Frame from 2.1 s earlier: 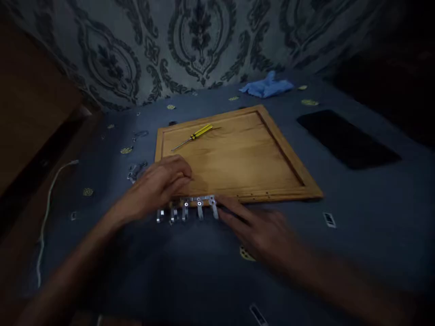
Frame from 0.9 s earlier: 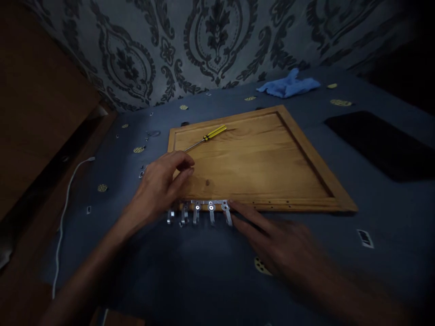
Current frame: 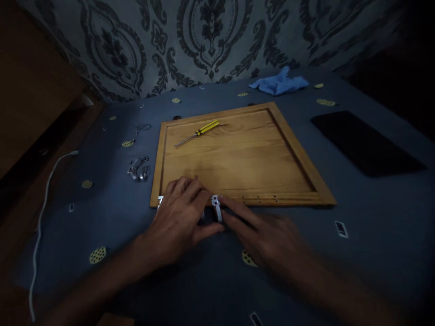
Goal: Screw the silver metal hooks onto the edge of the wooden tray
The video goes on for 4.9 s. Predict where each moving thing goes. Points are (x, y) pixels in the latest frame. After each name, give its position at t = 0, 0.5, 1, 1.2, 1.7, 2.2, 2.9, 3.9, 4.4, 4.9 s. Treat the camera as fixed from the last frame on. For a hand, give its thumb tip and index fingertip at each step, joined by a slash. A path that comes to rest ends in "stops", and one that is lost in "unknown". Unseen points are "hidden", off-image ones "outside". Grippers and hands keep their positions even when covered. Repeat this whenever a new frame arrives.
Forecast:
left hand: (221, 225)/(213, 200) (220, 221)/(214, 203) (217, 220)/(216, 183) (217, 221)/(217, 184) (217, 221)/(218, 185) (213, 220)/(215, 186) (211, 219)/(210, 192) (217, 222)/(211, 206) stops
right hand: (242, 222)/(216, 212) (244, 224)/(215, 212) (243, 224)/(216, 212) (243, 225)/(215, 213) (243, 226)/(216, 211) (246, 228)/(215, 212) (235, 226)/(213, 213) (197, 178)/(192, 184) (209, 177)/(208, 182) (236, 168)/(232, 171)

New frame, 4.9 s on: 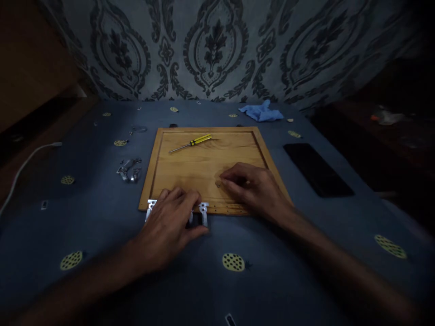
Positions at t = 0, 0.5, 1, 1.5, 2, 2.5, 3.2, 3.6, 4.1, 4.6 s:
left hand: (201, 226)/(199, 210) (202, 226)/(200, 211) (204, 228)/(201, 210) (205, 227)/(201, 209) (205, 227)/(200, 209) (205, 227)/(200, 210) (201, 228)/(199, 208) (197, 203)/(199, 205) (199, 204)/(202, 207) (201, 197)/(200, 202)
right hand: (224, 179)/(220, 181) (221, 186)/(217, 189) (209, 204)/(209, 208) (203, 204)/(205, 209) (202, 203)/(203, 210) (218, 222)/(206, 218) (216, 227)/(202, 219) (219, 222)/(200, 220) stops

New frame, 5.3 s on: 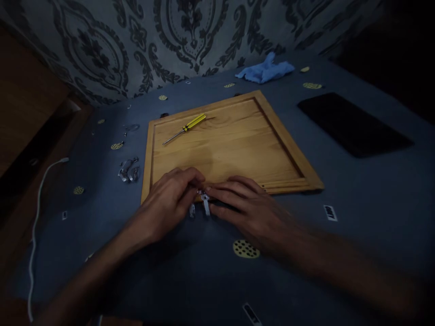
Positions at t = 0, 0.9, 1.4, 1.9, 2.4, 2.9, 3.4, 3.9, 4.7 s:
left hand: (195, 189)/(204, 185) (208, 214)/(203, 195) (208, 212)/(203, 194) (201, 192)/(205, 193) (200, 190)/(208, 194) (198, 186)/(206, 191) (199, 189)/(206, 194) (199, 189)/(206, 193) (202, 187)/(206, 186)

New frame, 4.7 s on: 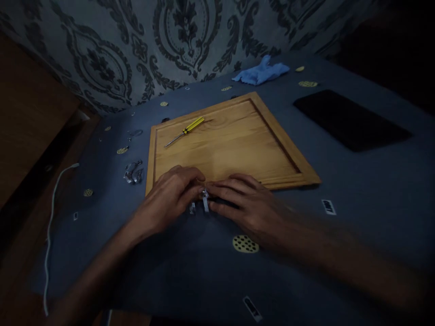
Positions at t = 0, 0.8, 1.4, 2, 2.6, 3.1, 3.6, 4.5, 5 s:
left hand: (201, 185)/(205, 185) (212, 215)/(205, 176) (211, 215)/(204, 175) (210, 214)/(204, 179) (210, 215)/(205, 177) (209, 216)/(200, 175) stops
right hand: (221, 208)/(205, 205) (218, 209)/(205, 205) (221, 208)/(205, 207) (226, 210)/(206, 207) (224, 210)/(207, 208) (225, 207)/(209, 207) (207, 194)/(198, 193) (207, 189)/(206, 192) (205, 192)/(201, 194)

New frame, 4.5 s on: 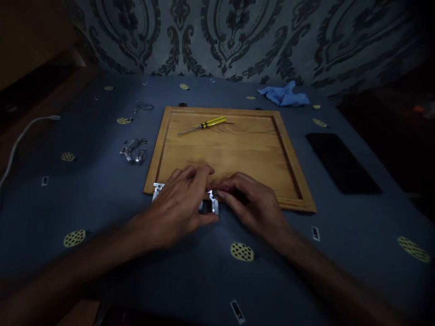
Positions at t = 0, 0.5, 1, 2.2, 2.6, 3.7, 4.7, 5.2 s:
yellow and black screwdriver: (205, 125) (205, 125) (205, 125) (205, 125) (205, 125) (205, 125) (294, 153) (289, 166)
left hand: (213, 215)/(216, 176) (213, 214)/(216, 176) (211, 214)/(216, 178) (211, 214)/(214, 181) (214, 218)/(214, 180) (215, 218)/(214, 183) stops
right hand: (218, 190)/(217, 193) (216, 193)/(212, 194) (225, 196)/(216, 190) (224, 198)/(211, 189) (224, 197)/(209, 187) (230, 166)/(219, 160) (323, 108)/(313, 136) (291, 142)/(300, 154)

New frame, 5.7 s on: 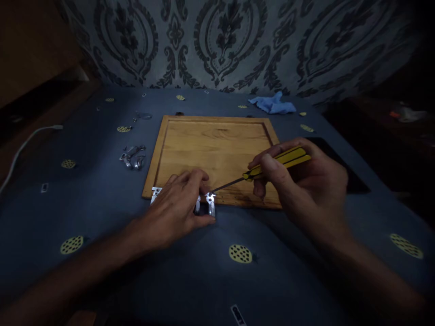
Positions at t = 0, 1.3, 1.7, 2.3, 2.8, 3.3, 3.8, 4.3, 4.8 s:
yellow and black screwdriver: (262, 169) (228, 162) (231, 165) (244, 165) (240, 167) (238, 164) (232, 162) (233, 164) (253, 165)
right hand: (256, 153)/(265, 162) (204, 166)/(220, 158) (211, 170)/(225, 172) (220, 168)/(239, 168) (217, 167)/(233, 168) (216, 172)/(235, 175) (218, 174)/(222, 167) (215, 177)/(221, 166) (237, 167)/(244, 170)

